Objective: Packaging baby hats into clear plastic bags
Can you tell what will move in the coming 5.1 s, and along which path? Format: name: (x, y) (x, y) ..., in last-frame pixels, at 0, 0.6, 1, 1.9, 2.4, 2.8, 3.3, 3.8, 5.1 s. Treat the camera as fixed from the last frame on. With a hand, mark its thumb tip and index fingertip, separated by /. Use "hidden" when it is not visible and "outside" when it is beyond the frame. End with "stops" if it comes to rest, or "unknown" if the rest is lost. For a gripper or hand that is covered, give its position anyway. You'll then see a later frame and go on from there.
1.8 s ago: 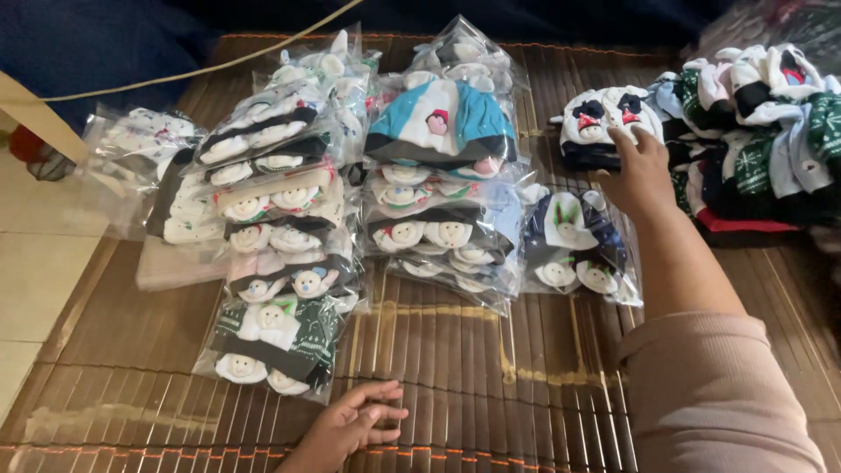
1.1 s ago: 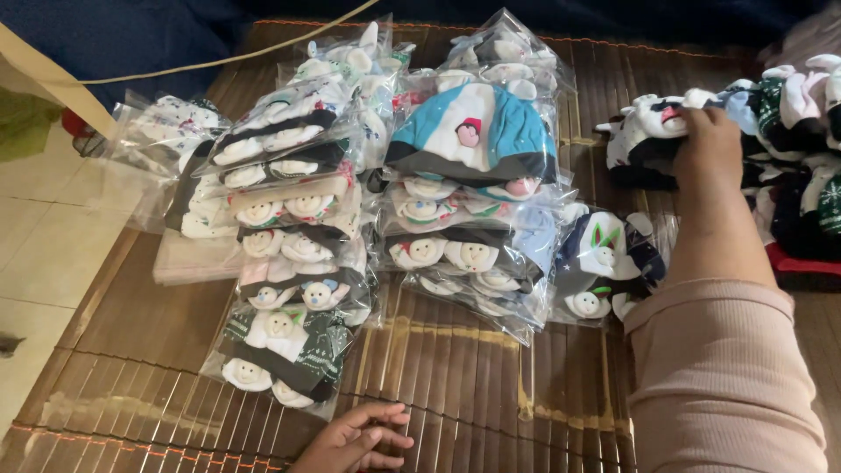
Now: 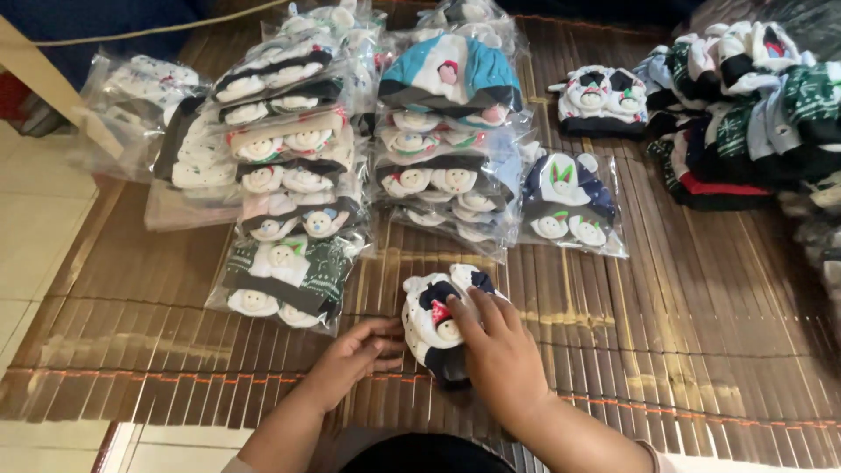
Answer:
white baby hat with ears and navy brim: (447, 328) (446, 327) (447, 337) (454, 328) (455, 330) (457, 324) (466, 316) (469, 312) (476, 316)
white baby mitten with snowman: (473, 281) (470, 316) (516, 313) (533, 311) (564, 327) (565, 324) hidden hidden (496, 366)
white baby mitten with snowman: (438, 315) (423, 325) (366, 300) (366, 328) (366, 328) (366, 328) (366, 328) (366, 328) (369, 310)
left hand: (382, 345)/(397, 323) (423, 366)/(432, 334) (356, 322)/(362, 294) (436, 370)/(457, 341) (451, 342)/(466, 334) (442, 333)/(457, 308) (450, 337)/(464, 305) (474, 353)/(485, 320) (454, 358)/(457, 348)
right hand: (473, 341)/(453, 299) (474, 364)/(460, 334) (545, 323)/(538, 308) (515, 345)/(513, 323) (591, 347)/(586, 333) (566, 361)/(577, 338) (472, 381)/(462, 351) (497, 371)/(493, 344) (395, 328)/(376, 303)

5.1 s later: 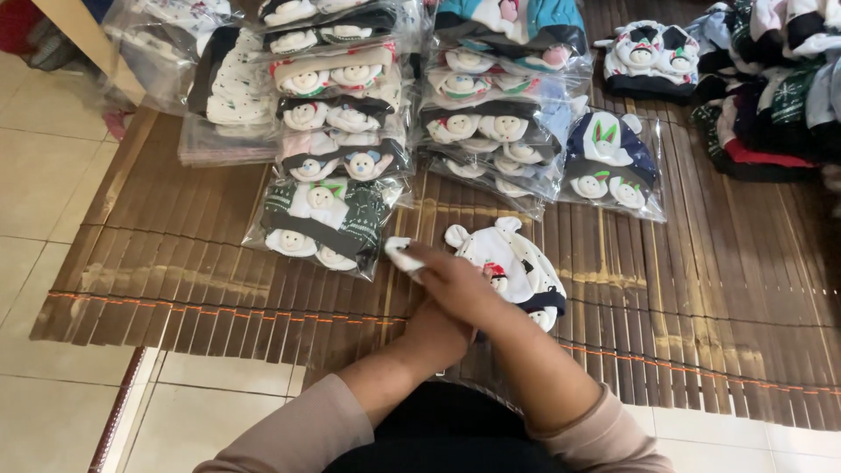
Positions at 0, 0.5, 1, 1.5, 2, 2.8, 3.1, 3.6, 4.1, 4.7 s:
white baby hat with ears and navy brim: (510, 269) (489, 263) (495, 259) (493, 259) (491, 258) (486, 262) (485, 261) (484, 259) (473, 263) (467, 265)
white baby mitten with snowman: (541, 315) (541, 315) (541, 315) (541, 315) (541, 315) (511, 318) (511, 319) (506, 324) stops
white baby mitten with snowman: (405, 256) (562, 269) (480, 293) (475, 306) (469, 320) (471, 320) (466, 318) (456, 319) stops
left hand: (485, 310)/(486, 302) (474, 303)/(479, 278) (458, 281)/(459, 274) (462, 283)/(474, 279) (461, 293)/(470, 281) (463, 307)/(484, 290) (455, 303)/(481, 285) (486, 268)/(489, 239) (488, 315)/(478, 236) (338, 183)/(336, 157)
right hand: (427, 278)/(407, 253) (573, 291)/(577, 267) (478, 334)/(468, 306) (465, 324)/(467, 304) (473, 337)/(473, 311) (520, 326)/(515, 313) (526, 330)/(520, 324) (511, 272)/(505, 246) (479, 287)/(490, 235) (473, 288)/(486, 238)

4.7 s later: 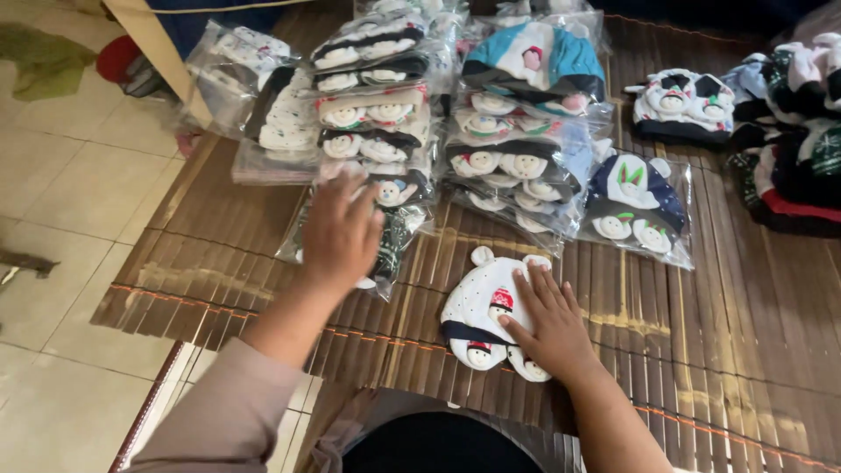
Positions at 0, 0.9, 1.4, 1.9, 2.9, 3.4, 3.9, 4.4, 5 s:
white baby hat with ears and navy brim: (494, 301) (494, 301) (494, 301) (494, 301) (494, 301) (502, 296) (524, 306) stops
white baby mitten with snowman: (528, 364) (528, 364) (528, 364) (528, 364) (528, 364) (528, 364) (552, 372) stops
white baby mitten with snowman: (478, 352) (478, 352) (478, 352) (478, 352) (478, 352) (478, 352) (500, 363) stops
clear plastic bag: hidden (269, 157) (261, 156) (274, 157) (370, 262) (374, 272) (375, 281) stops
left hand: (377, 210)/(377, 186) (275, 156)/(279, 147) (246, 149)/(249, 146) (159, 144)/(164, 139) (392, 355)/(385, 305) (434, 340)/(430, 299) (499, 314)/(481, 283) (505, 311)/(485, 269) (513, 314)/(484, 278)
right hand: (499, 320)/(516, 272) (503, 317)/(518, 268) (503, 317)/(517, 267) (506, 317)/(522, 268) (561, 297)/(578, 294) (537, 323)/(570, 306) (563, 330)/(580, 315) (557, 322)/(581, 306) (553, 325)/(577, 316)

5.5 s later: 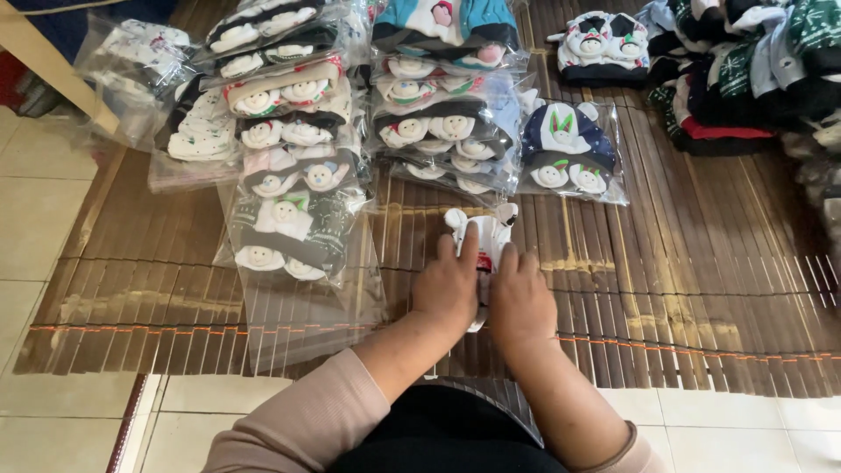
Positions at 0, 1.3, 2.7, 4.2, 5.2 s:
white baby hat with ears and navy brim: (482, 252) (548, 268) (505, 380) (475, 295) (443, 258)
clear plastic bag: (311, 279) (402, 285) (431, 264) (442, 254) (437, 254)
left hand: (464, 280)/(470, 224) (436, 373)/(438, 329) (457, 347)/(443, 309) (488, 341)/(499, 308) (465, 344)/(474, 315)
right hand: (501, 275)/(514, 247) (566, 296)/(570, 277) (553, 398)/(531, 358) (500, 354)/(540, 328) (477, 323)/(533, 292)

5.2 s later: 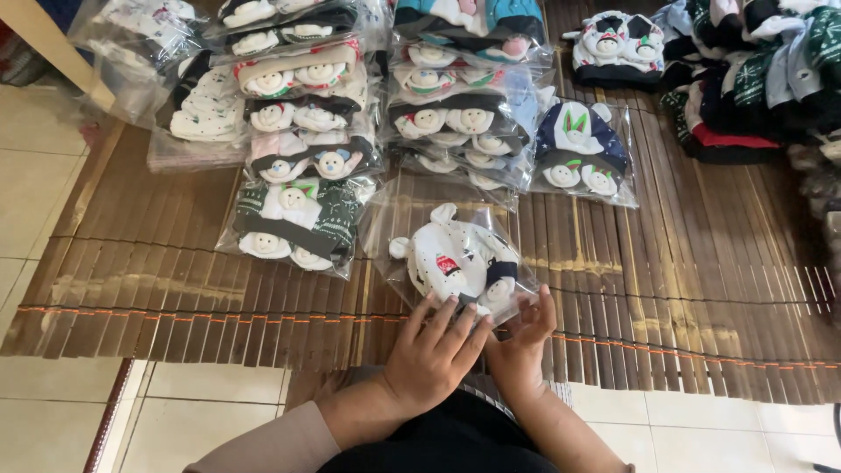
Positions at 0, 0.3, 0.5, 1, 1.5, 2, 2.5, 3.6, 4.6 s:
white baby hat with ears and navy brim: (453, 256) (447, 258) (444, 258) (450, 255) (479, 282) (453, 261) (470, 221) (453, 248) (452, 252)
white baby mitten with snowman: (499, 288) (497, 278) (498, 279) (503, 279) (514, 284) (496, 257) (506, 219) (486, 294) (476, 300)
white baby mitten with snowman: hidden (468, 312) (466, 313) (470, 317) (469, 279) (456, 241) (443, 209) (433, 297) (434, 301)
clear plastic bag: (449, 252) (446, 252) (444, 253) (447, 255) (482, 270) (464, 249) (482, 208) (454, 289) (452, 294)
left hand: (476, 345)/(488, 317) (464, 346)/(478, 316) (445, 375)/(465, 335) (429, 307)/(462, 290) (417, 274)/(435, 242) (407, 242)/(416, 206) (413, 186)/(413, 172) (355, 353)/(395, 322) (446, 252)/(451, 209)
right hand: (483, 323)/(543, 295) (501, 341)/(542, 284) (550, 316)/(544, 285) (524, 279)/(515, 255) (550, 275)/(548, 237) (523, 254)/(525, 240) (578, 207)/(570, 200) (558, 353)/(510, 337) (453, 249)/(465, 211)

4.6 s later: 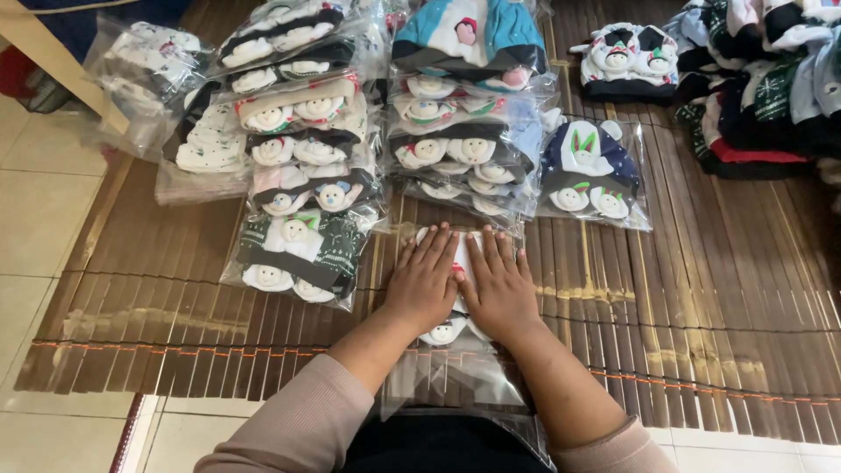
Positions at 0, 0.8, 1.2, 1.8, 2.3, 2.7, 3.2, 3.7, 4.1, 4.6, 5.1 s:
white baby mitten with snowman: (481, 330) (481, 330) (487, 332) (486, 327) (487, 327) (491, 328) (497, 322) (490, 331) (490, 333) (497, 315) (495, 323)
clear plastic bag: (459, 322) (457, 321) (455, 323) (455, 319) (457, 319) (458, 321) (462, 318) (458, 326) (460, 316) (461, 295) (462, 284)
left hand: (452, 279)/(455, 235) (457, 277)/(434, 232) (424, 266)/(410, 232) (390, 337)/(381, 321) (397, 334)/(383, 321) (395, 342)/(379, 313) (402, 343)/(381, 303) (393, 337)/(394, 327) (401, 344)/(394, 322) (401, 326)/(416, 288) (405, 326)/(417, 307)
right hand: (458, 277)/(470, 236) (467, 278)/(489, 238) (527, 284)/(537, 269) (526, 354)/(525, 348) (526, 352)/(526, 349) (523, 354)/(517, 339) (537, 343)/(524, 333) (528, 361)/(518, 361) (523, 361)/(522, 356) (530, 348)/(540, 331) (528, 354)/(537, 352)

